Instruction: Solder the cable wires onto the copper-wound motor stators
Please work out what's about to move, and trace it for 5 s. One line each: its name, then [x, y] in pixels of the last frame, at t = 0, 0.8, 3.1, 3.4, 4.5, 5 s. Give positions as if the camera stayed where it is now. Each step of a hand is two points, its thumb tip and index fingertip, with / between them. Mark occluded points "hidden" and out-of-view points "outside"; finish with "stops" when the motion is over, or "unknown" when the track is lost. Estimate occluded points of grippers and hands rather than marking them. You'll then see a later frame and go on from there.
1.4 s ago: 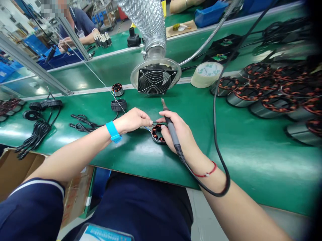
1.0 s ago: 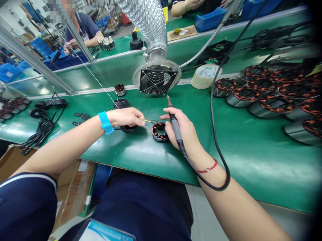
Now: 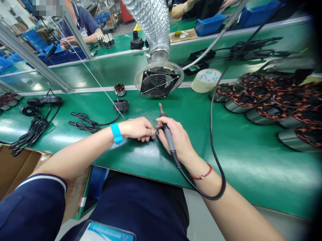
grey soldering iron: [168, 135] [187, 131] hidden hidden hidden hidden
copper-wound stator: [159, 133] [115, 88] [90, 58] stops
black cable with round cap: [128, 137] [109, 101] [74, 64] stops
black cable with round cap: hidden hidden hidden [26, 118] [31, 120] outside
black cable with round cap: hidden hidden hidden [22, 118] [26, 121] outside
thin solder wire: [88, 70] [76, 83] stops
left hand: [156, 134]/[154, 140] [124, 95]/[119, 89] [82, 106]/[76, 96] [52, 127]/[39, 124] [53, 137]/[48, 135] outside
right hand: [162, 131]/[156, 122] [174, 125]/[174, 117] unknown

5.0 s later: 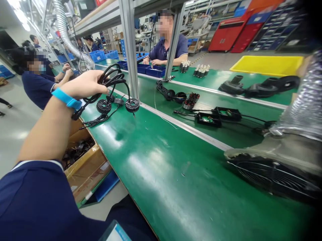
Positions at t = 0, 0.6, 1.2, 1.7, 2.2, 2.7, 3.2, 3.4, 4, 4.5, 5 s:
copper-wound stator: hidden hidden hidden outside outside [236, 220] [235, 219] [234, 219] [239, 222] [240, 222] [266, 238]
black cable with round cap: [132, 104] [212, 209] [213, 201] stops
black cable with round cap: [104, 106] [182, 220] [185, 209] stops
thin solder wire: [156, 107] [156, 107] [162, 104] [166, 113] [183, 101] [186, 103] [189, 102] [189, 101] [197, 108] [196, 110] [177, 119]
left hand: [107, 88]/[105, 85] [142, 143]/[153, 133] [189, 123]/[185, 124] [201, 153]/[193, 155] [220, 191]/[208, 189] [217, 194]/[216, 198] [226, 200]/[216, 195] [224, 196]/[220, 199] [250, 208]/[230, 204] [234, 222]/[224, 223] [216, 234]/[205, 229]

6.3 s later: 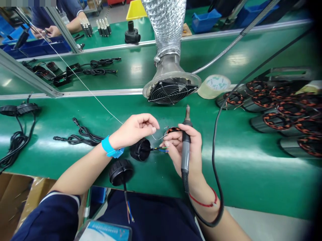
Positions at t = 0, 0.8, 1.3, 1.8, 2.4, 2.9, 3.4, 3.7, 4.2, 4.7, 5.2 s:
grey soldering iron: [186, 146] [188, 148] [203, 150] [220, 162] [218, 161] [214, 160] [213, 160] [212, 160] [216, 151] [185, 138] [183, 139]
black cable with round cap: [140, 149] [143, 149] [144, 146] stops
thin solder wire: [83, 84] [93, 77] [90, 78] [96, 89] [99, 93] [101, 95] [101, 95] [102, 95] [99, 92] [96, 89] [92, 85]
left hand: [158, 131]/[157, 130] [161, 143]/[164, 148] [161, 134]/[160, 137] [159, 132]/[160, 134] [159, 132]/[160, 134] [160, 132]/[161, 135] [160, 131]/[161, 134] [161, 131]/[161, 134] [161, 130]/[161, 133] [159, 131]/[160, 132] [160, 129]/[157, 130]
right hand: [166, 143]/[179, 128] [168, 143]/[179, 137] [187, 136]/[193, 121] [197, 150]/[198, 143] [196, 149]/[197, 142] [193, 148]/[195, 141] [193, 150]/[197, 141] [192, 150]/[194, 142] [194, 143]/[202, 126] [170, 136]/[176, 121] [167, 139]/[176, 125]

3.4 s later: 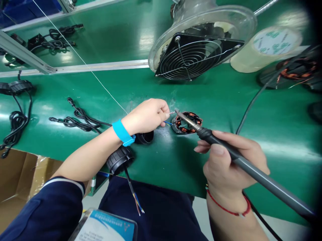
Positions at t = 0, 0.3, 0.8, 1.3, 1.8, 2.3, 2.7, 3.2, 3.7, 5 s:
grey soldering iron: [240, 160] [237, 160] [252, 151] [198, 126] [195, 127] [211, 130] [208, 132] [190, 124] [235, 177] [233, 170]
copper-wound stator: [187, 123] [187, 123] [187, 123] [182, 122] [182, 127] [186, 127] [185, 127] [179, 122] [184, 123] [184, 123]
thin solder wire: [85, 64] [85, 64] [81, 60] [75, 55] [66, 47] [65, 43] [62, 47] [71, 55] [79, 60] [85, 67]
left hand: [165, 116]/[165, 120] [166, 116]/[166, 120] [166, 115]/[165, 118] [164, 115]/[165, 117] [164, 113]/[161, 114] [176, 122]/[168, 127] [170, 124]/[169, 129] [164, 117]/[164, 124] [161, 117]/[164, 125] [164, 115]/[164, 123]
right hand: [208, 142]/[217, 132] [206, 142]/[212, 132] [213, 135]/[236, 110] [178, 122]/[189, 102] [172, 126]/[188, 107] [179, 124]/[202, 103] [179, 124]/[199, 107] [175, 118]/[182, 102] [199, 152]/[212, 147] [199, 148]/[216, 138]

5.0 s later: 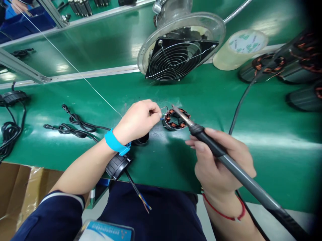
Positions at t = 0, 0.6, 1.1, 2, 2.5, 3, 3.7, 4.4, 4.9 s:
grey soldering iron: [225, 159] [188, 128] [183, 128] [199, 130] [191, 129] [208, 139] [221, 179] [218, 178] [221, 165]
thin solder wire: [78, 72] [74, 70] [68, 66] [80, 56] [76, 58] [73, 69] [79, 74] stops
left hand: [157, 114]/[158, 121] [157, 113]/[158, 121] [158, 114]/[160, 120] [161, 121]/[164, 125] [158, 120]/[162, 125] [158, 119]/[161, 124] [157, 120]/[161, 127] [159, 120]/[162, 126] [160, 119]/[162, 126]
right hand: [192, 142]/[206, 130] [170, 124]/[174, 107] [167, 123]/[173, 107] [170, 124]/[185, 103] [169, 125]/[175, 106] [185, 126]/[191, 106] [183, 157]/[195, 152] [182, 155]/[196, 149] [189, 146]/[198, 135]

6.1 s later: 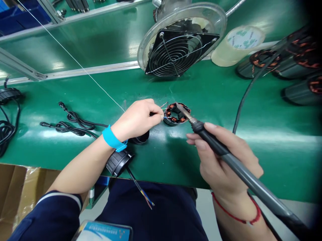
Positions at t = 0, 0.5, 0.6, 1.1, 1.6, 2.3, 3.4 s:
grey soldering iron: [228, 157] [199, 125] [196, 125] [190, 123] [190, 126] [184, 120] [177, 121]
copper-wound stator: [177, 114] [176, 114] [176, 114] [173, 114] [174, 115] [170, 114] [169, 122]
black cable with round cap: [139, 137] [139, 136] [139, 137] [138, 134] [138, 131] [136, 128] [131, 126]
thin solder wire: [80, 66] [80, 65] [79, 66] [82, 65] [75, 58] [54, 67] [45, 24]
left hand: [160, 116]/[162, 123] [160, 116]/[162, 123] [161, 116]/[162, 123] [160, 114]/[161, 120] [159, 115]/[161, 118] [153, 114]/[154, 111] [155, 112]/[148, 122]
right hand: [194, 143]/[206, 126] [176, 120]/[180, 100] [175, 120]/[178, 101] [172, 117]/[172, 101] [175, 118]/[175, 104] [175, 117]/[174, 97] [169, 113]/[167, 98]

